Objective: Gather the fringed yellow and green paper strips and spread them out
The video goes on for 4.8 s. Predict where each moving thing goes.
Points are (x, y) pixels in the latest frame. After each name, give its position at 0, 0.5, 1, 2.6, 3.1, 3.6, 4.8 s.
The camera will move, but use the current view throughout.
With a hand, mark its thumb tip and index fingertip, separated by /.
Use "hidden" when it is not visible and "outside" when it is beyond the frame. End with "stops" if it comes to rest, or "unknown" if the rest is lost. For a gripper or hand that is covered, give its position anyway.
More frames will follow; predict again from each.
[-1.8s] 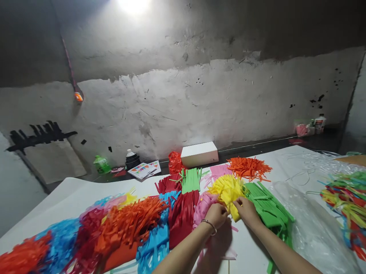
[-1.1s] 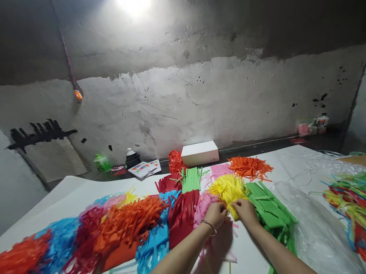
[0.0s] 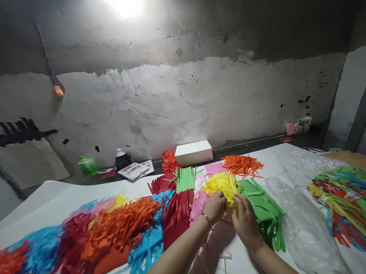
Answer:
yellow fringed paper sheet: (222, 187) (223, 185) (223, 184) hidden outside hidden outside
left hand: (228, 205)/(225, 203) (231, 202)/(229, 199) (207, 174)/(206, 176) (227, 206)/(226, 198) outside unknown
right hand: (231, 206)/(231, 198) (229, 208)/(231, 207) (240, 200)/(242, 197) unknown

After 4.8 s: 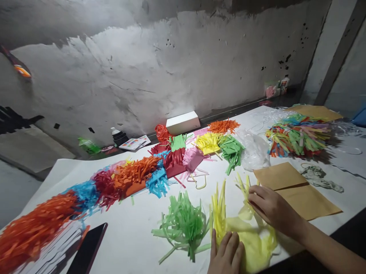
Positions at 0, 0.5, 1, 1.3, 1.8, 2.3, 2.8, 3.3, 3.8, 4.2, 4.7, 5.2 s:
yellow fringed paper sheet: (245, 236) (249, 239) (246, 237) (247, 237) (247, 237) (247, 237) (247, 237) (247, 237) (247, 237) (246, 236) (247, 235) (242, 223)
left hand: (245, 259)/(242, 245) outside/(243, 245) outside/(244, 245) outside/(244, 246) outside/(246, 249) (254, 267)/(246, 249) outside/(246, 248) (256, 272)/(246, 248) (255, 270)/(246, 247) (251, 264)/(246, 248) outside/(247, 239) (270, 259)/(262, 241)
right hand: (251, 201)/(249, 205) (269, 231)/(263, 232) (256, 215)/(243, 203) (258, 221)/(250, 223) (260, 220)/(251, 219) (251, 204)/(244, 191) (251, 208)/(246, 211) (250, 210)/(243, 208) (255, 222)/(250, 216) (245, 207)/(247, 209) (266, 224)/(258, 230) (269, 236)/(247, 220)

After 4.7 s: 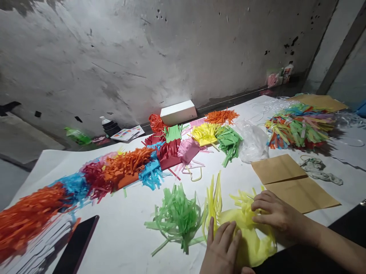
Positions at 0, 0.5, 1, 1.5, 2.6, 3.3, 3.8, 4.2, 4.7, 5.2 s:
yellow fringed paper sheet: (242, 228) (237, 216) (247, 217) (245, 214) (250, 221) (251, 220) (254, 218) (254, 219) (249, 217) (258, 224)
left hand: (258, 268)/(242, 232) (265, 251)/(257, 233) (266, 256)/(252, 224) (266, 252)/(253, 225) (260, 246)/(258, 228) (258, 243)/(256, 227) (259, 243)/(253, 225) (259, 247)/(251, 225) (267, 250)/(255, 220) (267, 252)/(253, 221)
right hand: (262, 217)/(253, 223) (265, 230)/(243, 215) (268, 235)/(261, 238) (272, 228)/(252, 217) (266, 238)/(260, 239) (261, 216)/(259, 219) (266, 222)/(271, 207) (308, 215)/(303, 212) (259, 228)/(256, 221) unknown

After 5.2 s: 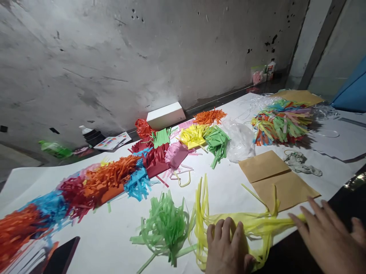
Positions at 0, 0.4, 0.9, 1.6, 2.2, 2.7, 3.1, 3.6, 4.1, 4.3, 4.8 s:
yellow fringed paper sheet: (247, 225) (239, 225) (232, 230) (237, 229) (238, 228) (241, 234) (242, 241) (243, 242) (241, 247) stops
left hand: (256, 254)/(241, 223) (250, 256)/(235, 226) (241, 260)/(241, 252) outside/(242, 242) (255, 270)/(244, 242) (236, 245)/(236, 227) (227, 228)/(235, 231) (231, 237)/(237, 236) (235, 254)/(236, 251) (247, 266)/(238, 249) (242, 260)/(239, 248)

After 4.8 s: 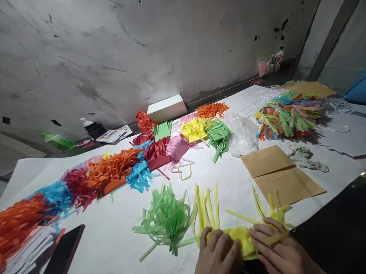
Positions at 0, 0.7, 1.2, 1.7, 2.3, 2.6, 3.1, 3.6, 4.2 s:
yellow fringed paper sheet: (242, 239) (239, 241) (227, 243) (238, 243) (236, 237) (234, 235) stops
left hand: (242, 252)/(239, 241) (230, 235)/(233, 231) (201, 246)/(187, 239) (230, 232)/(231, 231) (221, 229)/(225, 233) (221, 232)/(225, 235) (224, 235)/(226, 236) (226, 239)/(228, 239) (220, 230)/(225, 231)
right hand: (263, 251)/(250, 242) (245, 233)/(242, 232) (248, 230)/(249, 237) (248, 230)/(248, 236) (244, 224)/(246, 231) (254, 230)/(242, 230) (254, 234)/(241, 229) (257, 248)/(241, 241) (247, 227)/(249, 230)

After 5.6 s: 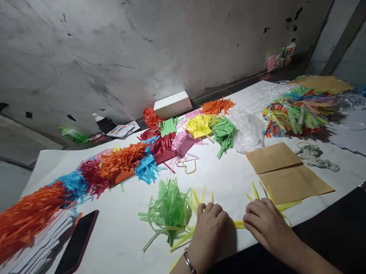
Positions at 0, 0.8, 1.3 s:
left hand: (224, 220)/(227, 225) (231, 233)/(229, 233) (230, 225)/(230, 229)
right hand: (247, 218)/(247, 226) (255, 232)/(243, 231) (248, 221)/(243, 228)

